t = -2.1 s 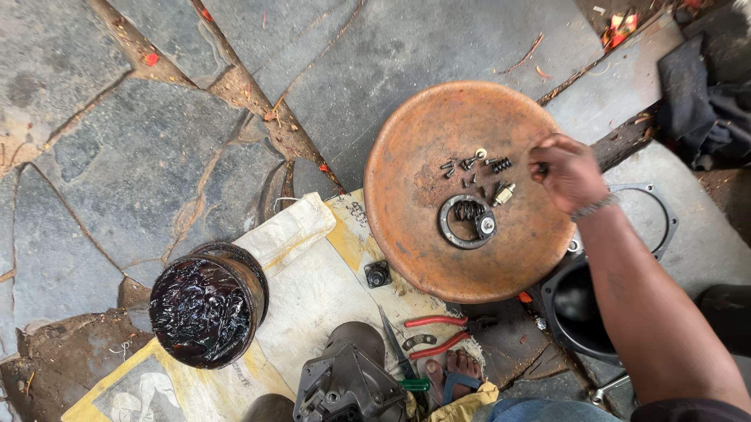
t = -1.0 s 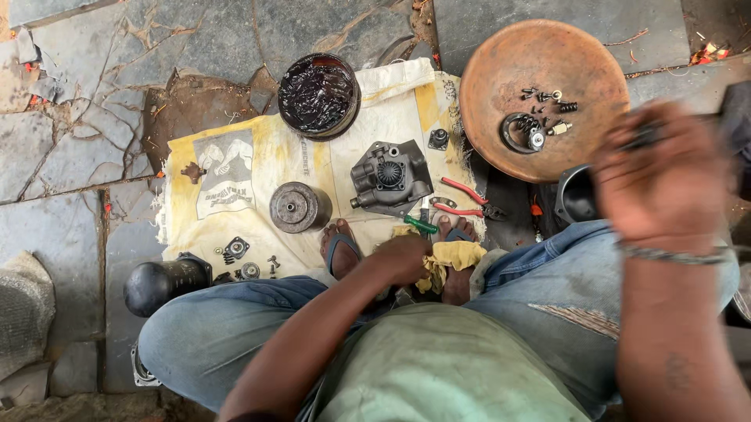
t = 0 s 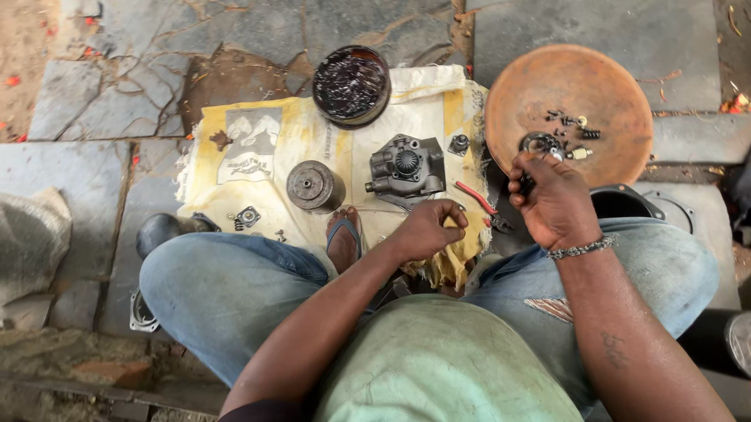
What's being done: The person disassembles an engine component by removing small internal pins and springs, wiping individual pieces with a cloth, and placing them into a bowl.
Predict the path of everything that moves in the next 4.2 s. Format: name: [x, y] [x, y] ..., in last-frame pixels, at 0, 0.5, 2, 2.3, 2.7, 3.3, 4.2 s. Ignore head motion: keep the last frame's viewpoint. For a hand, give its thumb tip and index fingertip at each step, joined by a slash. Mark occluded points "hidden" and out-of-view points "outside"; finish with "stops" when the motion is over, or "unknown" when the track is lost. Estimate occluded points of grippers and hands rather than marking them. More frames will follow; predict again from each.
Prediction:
yellow cloth: [455, 251] [457, 213] [439, 237] [446, 243] [433, 260] [415, 246] [420, 245]
bunch of small dark bolts: [526, 183] hidden hidden hidden hidden [400, 239] [348, 237]
left hand: [459, 236]/[459, 229] [455, 189]/[455, 174] [296, 204]/[315, 211] [362, 222]/[399, 208] [367, 231]/[411, 220] [387, 254]/[412, 233] [335, 224]/[359, 209]
right hand: [527, 159]/[524, 165] [486, 185]/[477, 194] [448, 220]/[410, 223] [479, 213]/[448, 219] [467, 228]/[453, 236] [420, 203]/[389, 217] [430, 258]/[431, 251]

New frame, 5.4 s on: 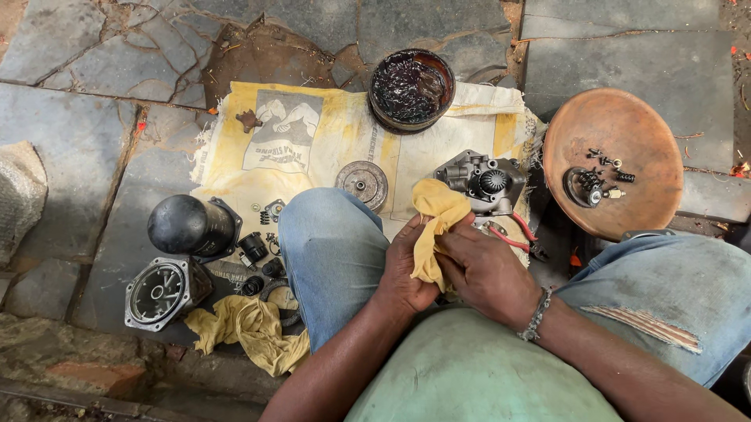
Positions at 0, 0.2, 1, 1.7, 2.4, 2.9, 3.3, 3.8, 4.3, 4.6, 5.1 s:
yellow cloth: [437, 225] [443, 239] [475, 263] [459, 228] [462, 251] [465, 256] [466, 258] [465, 260] [467, 258] [469, 262] [458, 252]
small dark bolt: hidden hidden hidden hidden hidden [484, 244] [486, 240] [485, 239] [489, 248] [492, 253] [507, 181]
left hand: [422, 218]/[447, 203] [433, 215]/[455, 208] [456, 226]/[466, 215] [454, 224]/[472, 218] [472, 240]/[476, 228] [476, 247]/[479, 232] [475, 246]/[478, 232] [475, 244]/[475, 234] [478, 250]/[482, 233] [482, 256]/[485, 240] [462, 234]/[465, 225]
right hand: [438, 260]/[435, 242] [451, 272]/[452, 267] [503, 248]/[495, 243] [472, 241]/[472, 226] [480, 233]/[488, 241] [490, 251]/[492, 240] [495, 250]/[490, 230] [492, 244]/[498, 245] [498, 257]/[496, 246] [497, 260]/[497, 246] [518, 190]/[518, 184]

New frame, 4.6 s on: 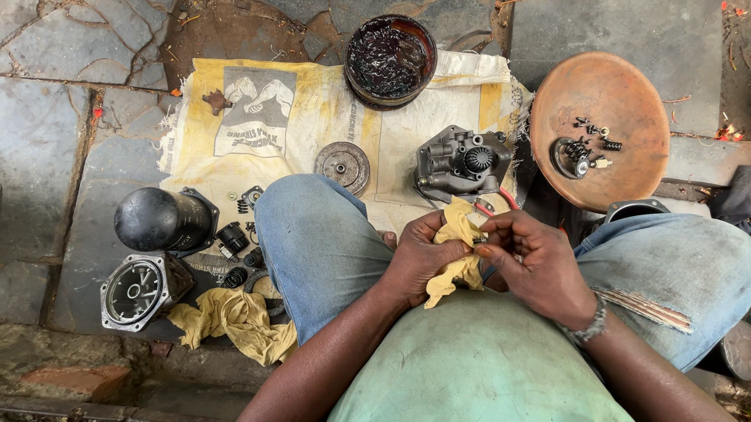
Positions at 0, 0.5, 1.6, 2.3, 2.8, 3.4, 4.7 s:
yellow cloth: [455, 251] [443, 241] [427, 222] [429, 222] [419, 211] [414, 207] [440, 247]
small dark bolt: [479, 241] [492, 163] hidden hidden hidden hidden hidden
left hand: [468, 245]/[471, 227] [447, 222]/[450, 212] [431, 205]/[435, 198] [426, 201]/[432, 198] [381, 190]/[411, 176] [373, 191]/[424, 174] [449, 222]/[454, 213]
right hand: [484, 249]/[483, 233] [503, 172]/[504, 165] [462, 144]/[466, 140] [458, 145]/[467, 138] [453, 150]/[473, 140] [459, 140]/[472, 134] [464, 222]/[469, 210]

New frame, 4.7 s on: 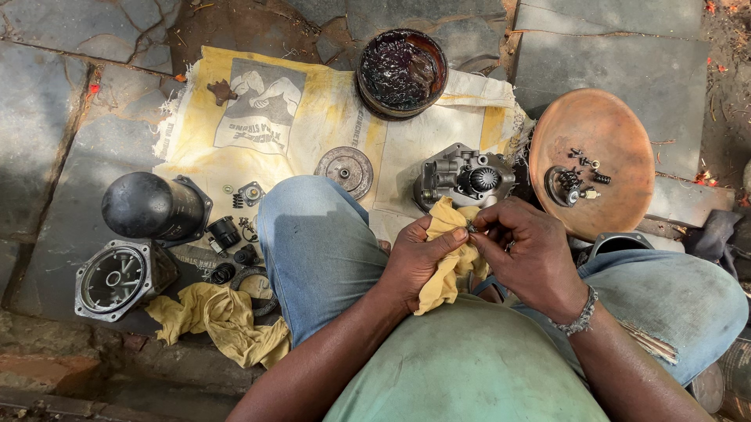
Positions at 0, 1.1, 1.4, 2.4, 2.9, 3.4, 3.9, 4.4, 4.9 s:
yellow cloth: [447, 256] [456, 256] [451, 259] [451, 258] [457, 261] [456, 259] [456, 257] [450, 237] [448, 237]
small dark bolt: [472, 229] [481, 239] [481, 239] [480, 242] [481, 243] [482, 245] [484, 247] [533, 249] hidden
left hand: [460, 232]/[464, 224] [470, 243]/[470, 234] [471, 245]/[473, 235] [471, 246]/[473, 233] [476, 251]/[478, 239] [475, 249]/[476, 236] [474, 248]/[476, 237] [417, 201]/[465, 201] [421, 207]/[464, 207]
right hand: [477, 234]/[483, 222] [487, 244]/[489, 228] [478, 234]/[488, 243] [482, 247]/[482, 242] [480, 235]/[485, 246] [486, 250]/[485, 249] [491, 257]/[488, 244] [511, 244]/[501, 240] [445, 265]/[444, 255]

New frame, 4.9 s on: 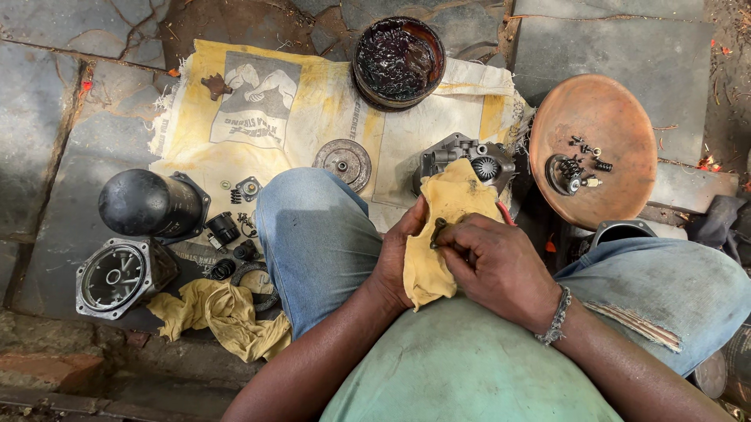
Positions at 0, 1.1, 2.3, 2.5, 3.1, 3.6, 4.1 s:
yellow cloth: [446, 227] [323, 137] [420, 182] [444, 224] [462, 246] [458, 237] [456, 238]
bunch of small dark bolts: [438, 233] [321, 137] [418, 181] [457, 229] hidden hidden hidden
small dark bolt: hidden [311, 134] [409, 174] [448, 212] [470, 220] [484, 224] [479, 223]
left hand: [417, 198]/[462, 197] [278, 117]/[306, 94] [389, 141]/[430, 133] [424, 179]/[467, 178] [471, 227]/[478, 225] stops
right hand: [442, 257]/[442, 246] [403, 230]/[397, 222] [501, 206]/[489, 199] [478, 213]/[472, 196] [489, 227]/[494, 219] [493, 225]/[485, 223] [500, 237]/[498, 219]

